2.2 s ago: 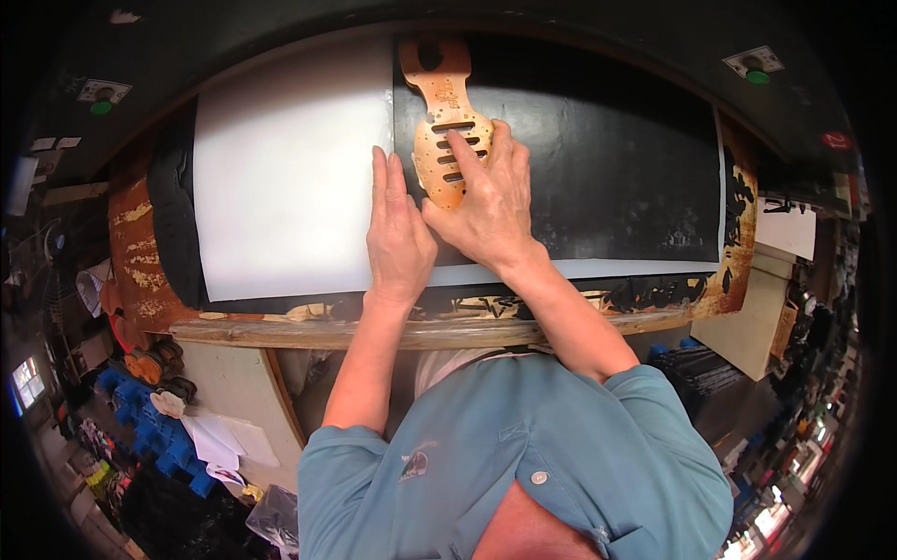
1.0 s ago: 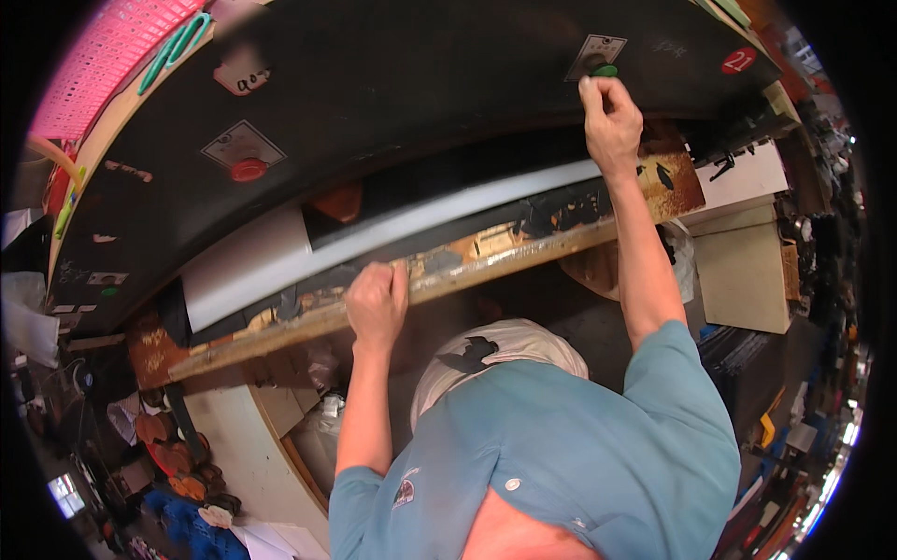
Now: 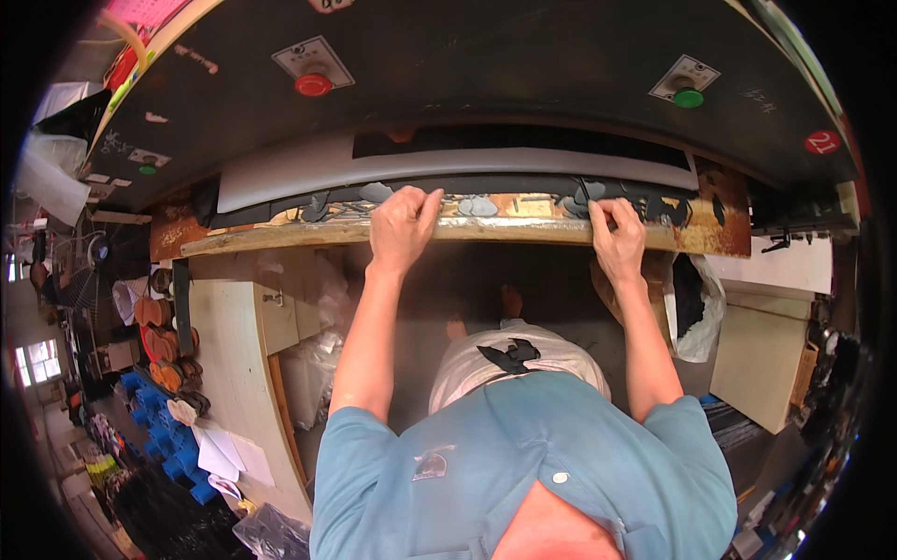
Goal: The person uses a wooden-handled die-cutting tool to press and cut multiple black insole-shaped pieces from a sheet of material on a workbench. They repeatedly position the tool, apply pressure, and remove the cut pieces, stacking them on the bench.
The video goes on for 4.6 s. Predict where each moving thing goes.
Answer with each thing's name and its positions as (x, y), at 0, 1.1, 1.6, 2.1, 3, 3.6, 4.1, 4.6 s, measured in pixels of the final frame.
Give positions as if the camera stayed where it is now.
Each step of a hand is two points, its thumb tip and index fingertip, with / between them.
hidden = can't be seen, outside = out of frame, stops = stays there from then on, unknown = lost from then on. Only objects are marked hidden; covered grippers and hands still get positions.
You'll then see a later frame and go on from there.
orange wooden cutting die: (401, 136) (408, 136) (426, 138) (464, 130) stops
black slotted insole piece: hidden hidden (420, 149) (298, 177) (373, 238) (367, 240) (382, 229) (310, 228)
worn wooden sliding press table with white board: (455, 210) (371, 257) stops
left hand: (437, 194)/(421, 210) (381, 216)/(373, 191) (418, 209)/(415, 197) (256, 228)/(265, 227) (350, 244)/(358, 222) (362, 223)/(379, 202) (362, 229)/(387, 216) (276, 203)/(285, 209)
right hand: (594, 207)/(597, 212) (409, 168)/(424, 130) (440, 170)/(437, 138) (475, 171)/(483, 128) (368, 236)/(379, 198) (367, 214)/(369, 177) (389, 188)/(374, 184) (488, 168)/(489, 169)

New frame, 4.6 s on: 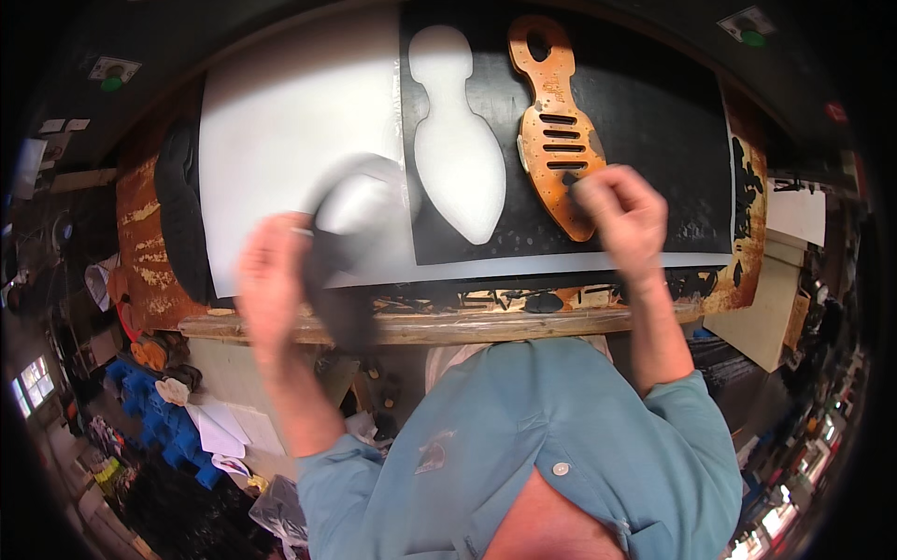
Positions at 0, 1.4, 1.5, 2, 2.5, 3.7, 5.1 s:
orange wooden cutting die: (555, 126) (555, 129) (557, 139) (544, 172) hidden (433, 146) (559, 150)
worn wooden sliding press table with white board: (448, 298) (448, 298) (533, 296) (546, 289) (568, 286) (424, 295) (424, 295)
left hand: (289, 225)/(300, 227) (499, 270)/(500, 261) (523, 296)/(522, 295) (513, 270)/(498, 280) (518, 259)/(497, 268) (408, 174)/(405, 146) (372, 211)/(365, 192)
right hand: (587, 187)/(584, 186) (540, 208)/(579, 148) (554, 199)/(586, 146) (785, 187)/(775, 184) (661, 252)/(663, 260) (432, 201)/(451, 141) (550, 220)/(571, 168)

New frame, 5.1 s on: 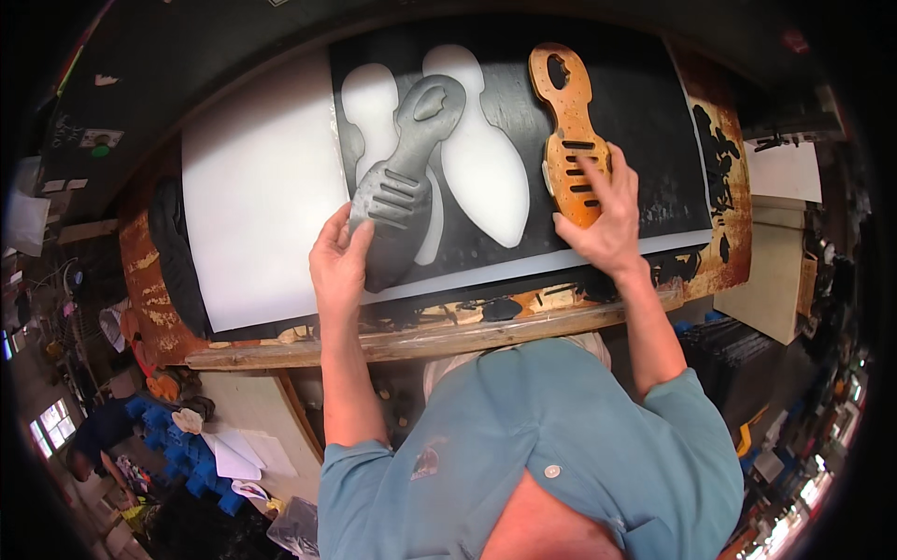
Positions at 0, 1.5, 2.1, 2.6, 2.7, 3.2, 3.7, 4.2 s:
orange wooden cutting die: (573, 137) (555, 129) (555, 129) (555, 129) (555, 129) (555, 129) (572, 126) (543, 151)
black slotted insole piece: (402, 182) (413, 195) (426, 196) (432, 198) (392, 208) (170, 248) hidden hidden
left hand: (368, 227)/(358, 206) (388, 231)/(386, 210) (414, 158)/(405, 121) (418, 191)/(419, 139) (371, 214)/(367, 165) (154, 262)/(142, 262) (449, 205)/(428, 155) (440, 204)/(432, 164)
right hand: (565, 216)/(583, 156) (433, 130)/(436, 95) (436, 123)/(435, 89) (488, 75)/(466, 81) (562, 64)/(533, 63) (642, 173)/(664, 137) (562, 207)/(587, 147) (620, 143)/(630, 113)

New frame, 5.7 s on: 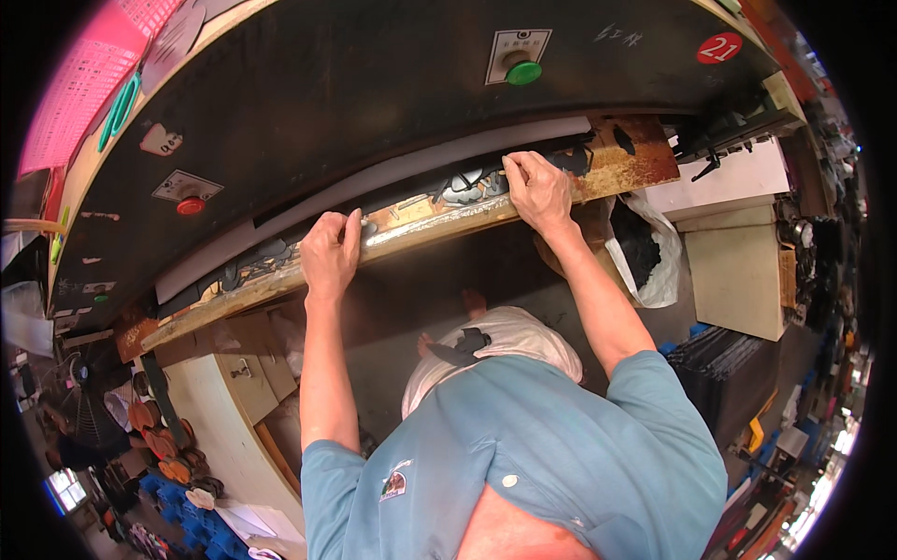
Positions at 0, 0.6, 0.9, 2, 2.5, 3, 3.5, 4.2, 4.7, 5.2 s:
orange wooden cutting die: (409, 105) (409, 105) (409, 105) (463, 78) (474, 84) (495, 89) (496, 90) (473, 93) (474, 106) (473, 117)
black slotted insole piece: hidden hidden hidden (448, 75) (368, 118) (300, 137) (140, 234) hidden hidden hidden
worn wooden sliding press table with white board: (413, 213) (407, 219) (390, 235) (404, 241) (404, 241) (404, 241) (404, 241) (404, 241) (423, 232) (419, 226)
left hand: (355, 213)/(344, 227) (361, 223)/(348, 240) (371, 232)/(361, 243) (476, 136)/(462, 100) (332, 167)/(339, 161) (266, 162)/(262, 149) (127, 247)/(118, 253) (364, 186)/(349, 140) (364, 215)/(361, 192) (392, 220)/(387, 226)
right hand: (509, 160)/(512, 162) (515, 164)/(514, 163) (425, 133)/(449, 84) (468, 84)/(463, 72) (488, 81)/(473, 70) (482, 132)/(493, 89) (483, 132)/(493, 87) (468, 119)/(471, 78) (467, 132)/(490, 85) (512, 54)/(513, 49)

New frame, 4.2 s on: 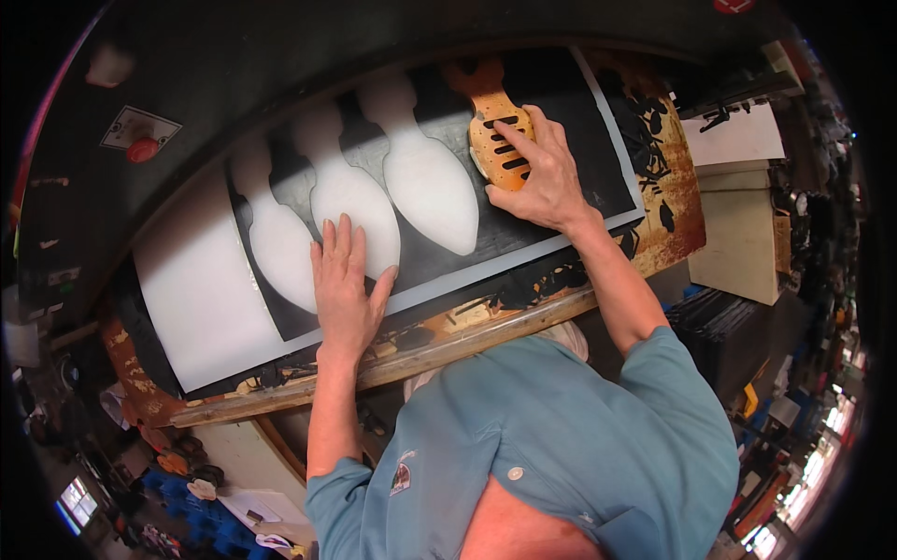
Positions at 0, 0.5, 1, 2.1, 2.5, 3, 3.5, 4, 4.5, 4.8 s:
orange wooden cutting die: (495, 129) (496, 144) (494, 156) (494, 156) (494, 156) (494, 156) (516, 138) (544, 155) (576, 161) (571, 148)
black slotted insole piece: hidden hidden hidden hidden hidden hidden hidden (537, 154) (437, 175) (425, 184)
worn wooden sliding press table with white board: (446, 322) (455, 311) (446, 294) (442, 279) (450, 297) (460, 318) stops
left hand: (385, 271)/(360, 227) (398, 320)/(392, 301) (425, 312)/(421, 319) (426, 304)/(413, 320) (429, 314)/(415, 336) (451, 326)/(445, 332) (461, 171)/(452, 141) (579, 243)/(547, 170) (400, 223)/(407, 209) (382, 233)/(375, 208)
right hand: (500, 186)/(501, 126) (500, 202)/(524, 137) (582, 149)/(585, 143) (563, 260)/(559, 257) (564, 210)/(571, 174) (515, 202)/(541, 142) (527, 174)/(522, 118) (565, 189)/(549, 146) (597, 196)/(583, 148) (557, 207)/(574, 155)

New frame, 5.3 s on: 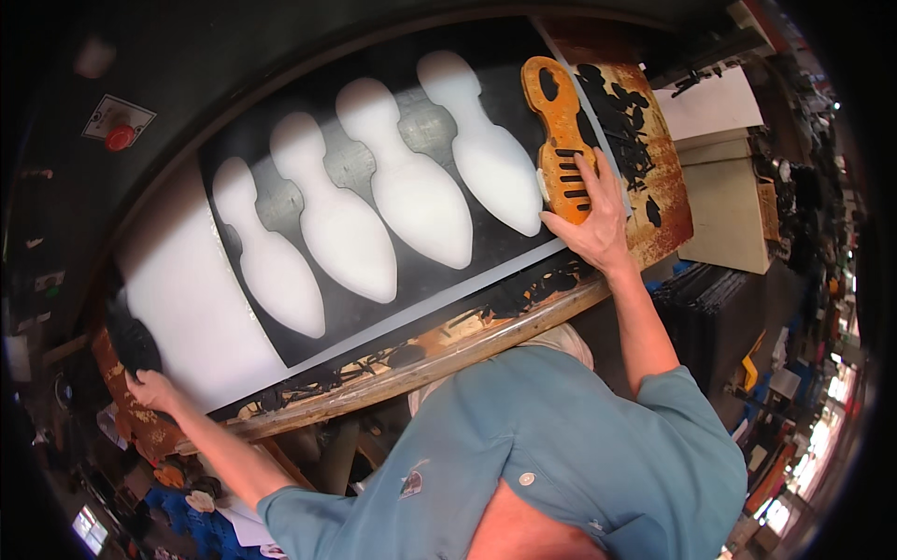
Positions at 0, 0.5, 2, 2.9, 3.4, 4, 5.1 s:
orange wooden cutting die: (563, 143) (562, 126) (555, 153) hidden hidden (575, 227) (620, 300)
worn wooden sliding press table with white board: (448, 329) (448, 329) (480, 290) (515, 303) (520, 311) (531, 364) (553, 434)
left hand: (136, 368)/(127, 369) (249, 266)/(228, 252) (482, 302)/(478, 308) (472, 296)/(455, 305) (467, 304)/(451, 318) (497, 378)/(492, 388) (632, 372)/(621, 314)
right hand: (549, 216)/(579, 156) (564, 195)/(580, 135) (581, 197)/(602, 160) (574, 271)/(576, 272) (563, 273)/(562, 272) (579, 279)/(616, 224) (639, 349)/(624, 290)

